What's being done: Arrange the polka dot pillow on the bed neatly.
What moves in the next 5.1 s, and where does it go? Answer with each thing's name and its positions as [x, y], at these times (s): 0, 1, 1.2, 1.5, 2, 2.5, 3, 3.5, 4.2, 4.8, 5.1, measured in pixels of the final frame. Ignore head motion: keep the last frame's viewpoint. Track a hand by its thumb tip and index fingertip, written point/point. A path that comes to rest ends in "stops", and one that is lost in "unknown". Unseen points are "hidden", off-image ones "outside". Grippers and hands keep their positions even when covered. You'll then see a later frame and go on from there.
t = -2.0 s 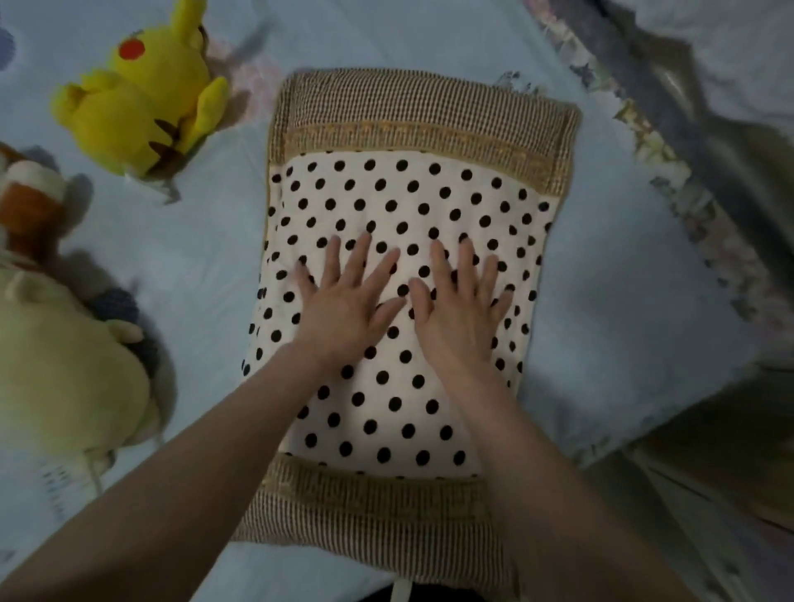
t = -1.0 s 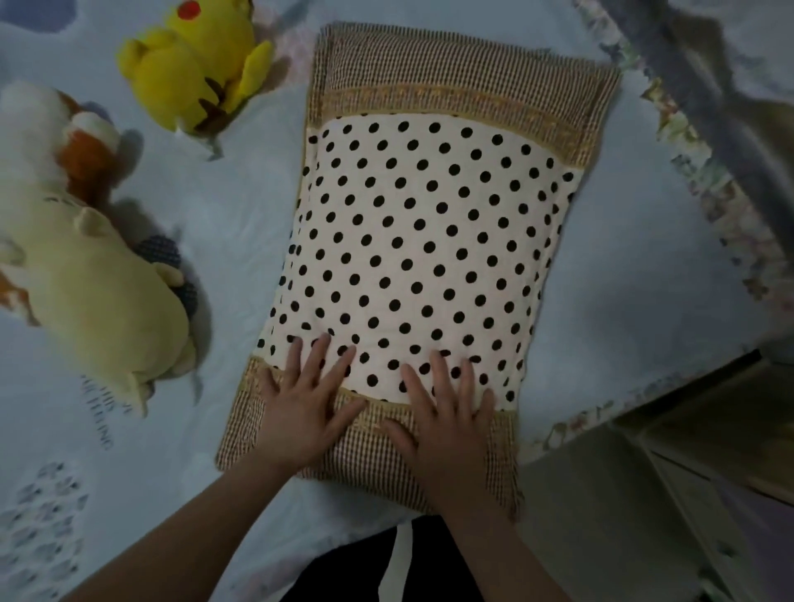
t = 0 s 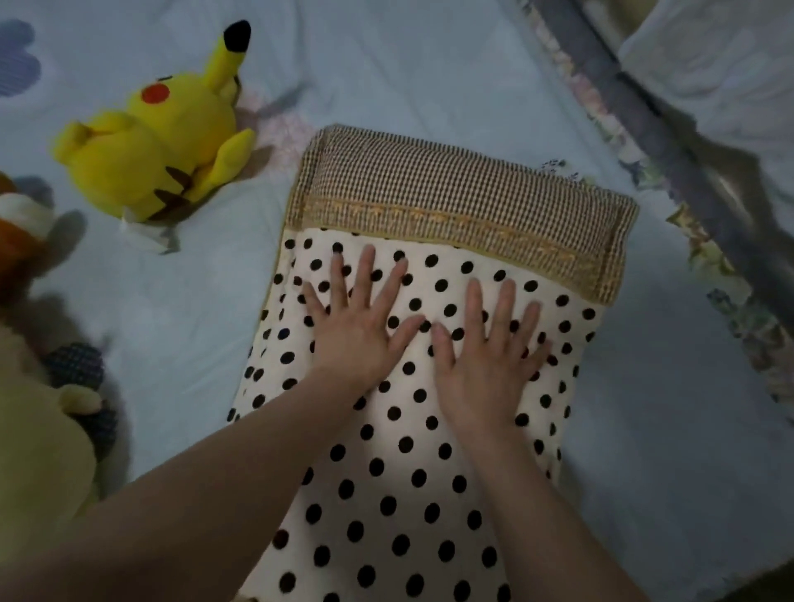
polka dot pillow with brown ends: [416, 385] [481, 601] hidden hidden hidden hidden hidden outside [551, 162] [565, 153] [555, 176]
left hand: [417, 314]/[396, 261] [327, 444]/[224, 319] unknown
right hand: [441, 327]/[480, 287] [710, 548]/outside unknown

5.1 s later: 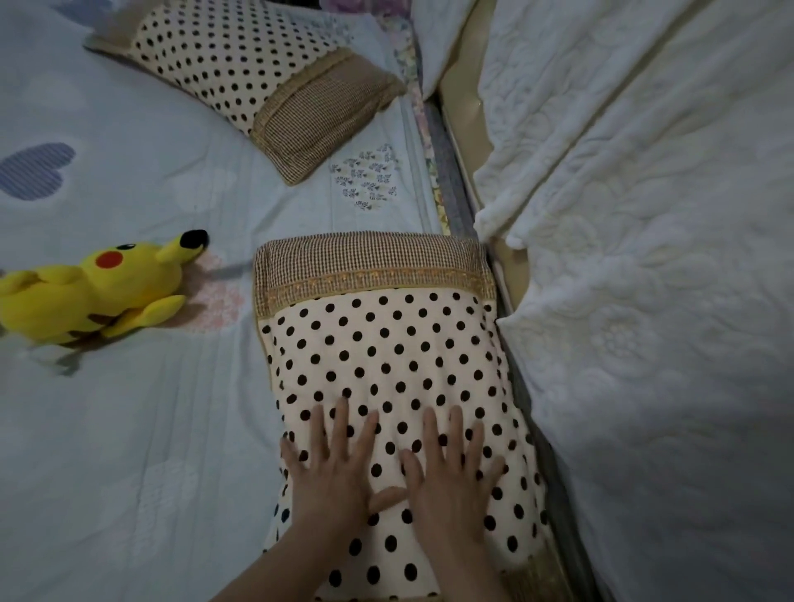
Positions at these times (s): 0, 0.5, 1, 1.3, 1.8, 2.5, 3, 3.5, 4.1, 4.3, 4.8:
polka dot pillow with brown ends: [395, 428] [197, 400] stops
left hand: [408, 476]/[367, 423] [365, 471]/[341, 411] unknown
right hand: [411, 445]/[437, 410] [398, 463]/[442, 405] unknown

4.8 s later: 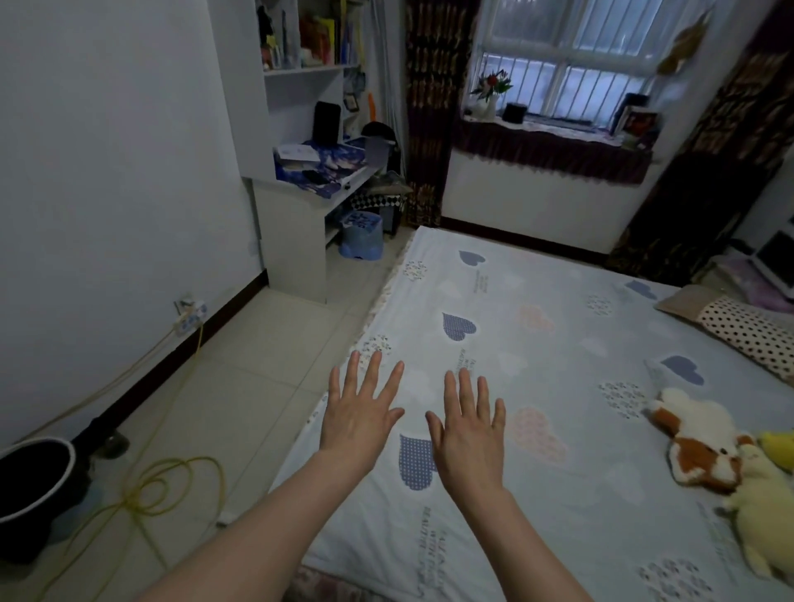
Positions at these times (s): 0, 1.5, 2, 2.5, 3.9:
left hand: [399, 401]/[394, 354] [291, 292]/[305, 259] [329, 274]/[345, 247] [351, 216]/[371, 202] [414, 152]/[430, 145]
right hand: [434, 402]/[451, 385] [306, 312]/[342, 310] [336, 286]/[368, 286] [357, 223]/[383, 226] [426, 161]/[442, 153]

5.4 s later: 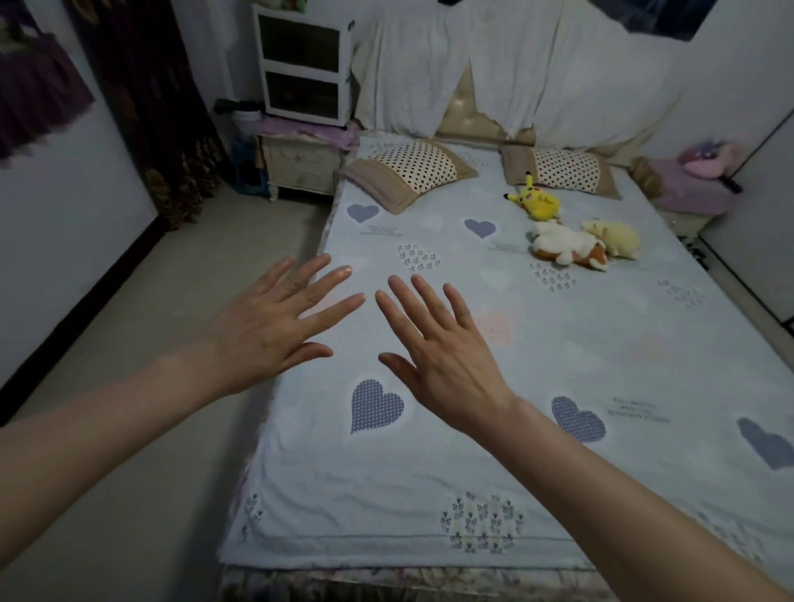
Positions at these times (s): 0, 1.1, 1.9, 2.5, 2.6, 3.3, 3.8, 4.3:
left hand: [330, 343]/[354, 285] [232, 285]/[284, 250] [181, 278]/[231, 253] [138, 250]/[186, 231] [128, 242]/[175, 226] [121, 204]/[166, 193] [87, 184]/[133, 167] [111, 173]/[153, 153]
right hand: [385, 348]/[388, 291] [271, 311]/[306, 266] [198, 301]/[238, 264] [132, 273]/[174, 244] [119, 268]/[162, 241] [62, 239]/[104, 215] [39, 230]/[79, 205] [53, 215]/[113, 204]

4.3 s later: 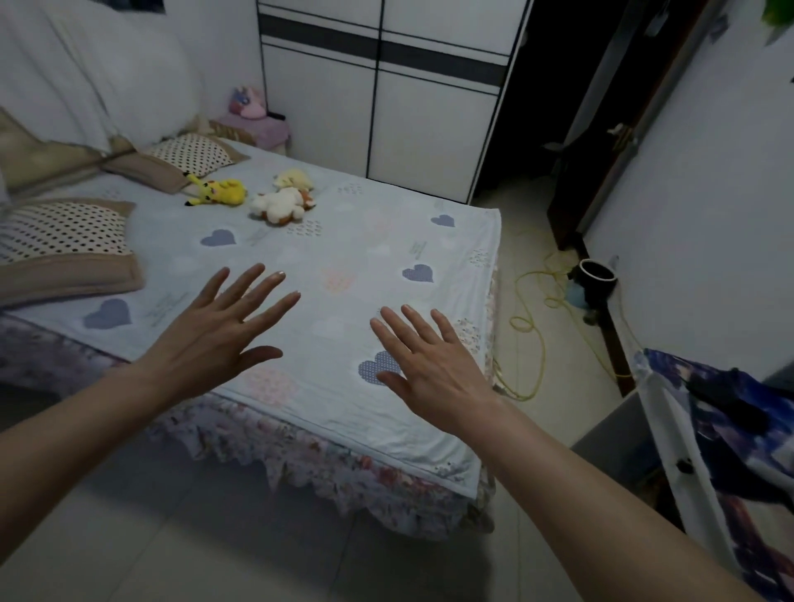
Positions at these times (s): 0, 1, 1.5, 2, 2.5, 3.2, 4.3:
left hand: [279, 348]/[290, 291] [17, 282]/[7, 235] outside outside outside outside outside
right hand: [380, 366]/[378, 320] [90, 271]/[94, 241] [12, 209]/[4, 183] outside outside outside outside

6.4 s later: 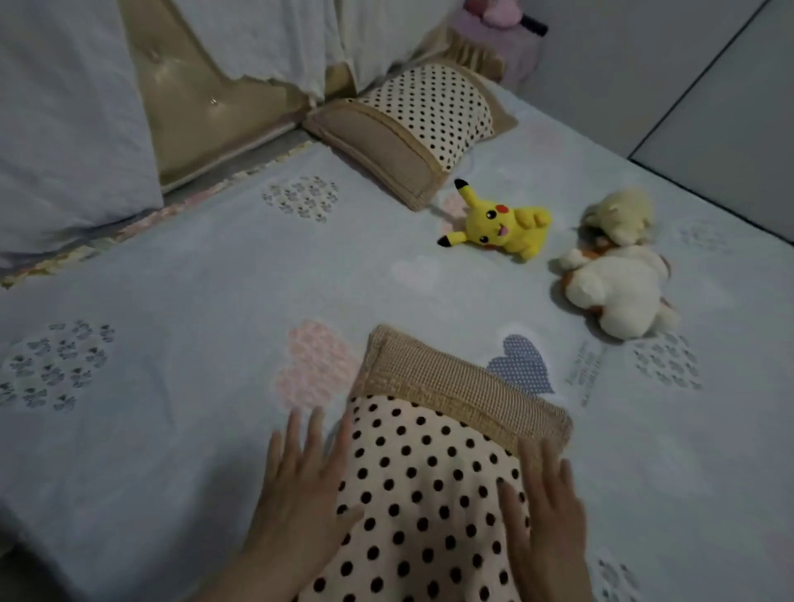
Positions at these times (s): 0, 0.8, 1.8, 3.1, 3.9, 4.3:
polka dot pillow with brown ends: [428, 509] [416, 520] [399, 543] [391, 577] [394, 562] [401, 548]
left hand: [381, 500]/[354, 397] [459, 415]/[460, 380] [406, 554]/[415, 511] [441, 478]/[441, 425] [409, 566]/[420, 513] outside
right hand: [502, 478]/[521, 425] [501, 434]/[522, 408] [428, 545]/[446, 511] [458, 475]/[475, 441] [423, 559]/[445, 519] outside

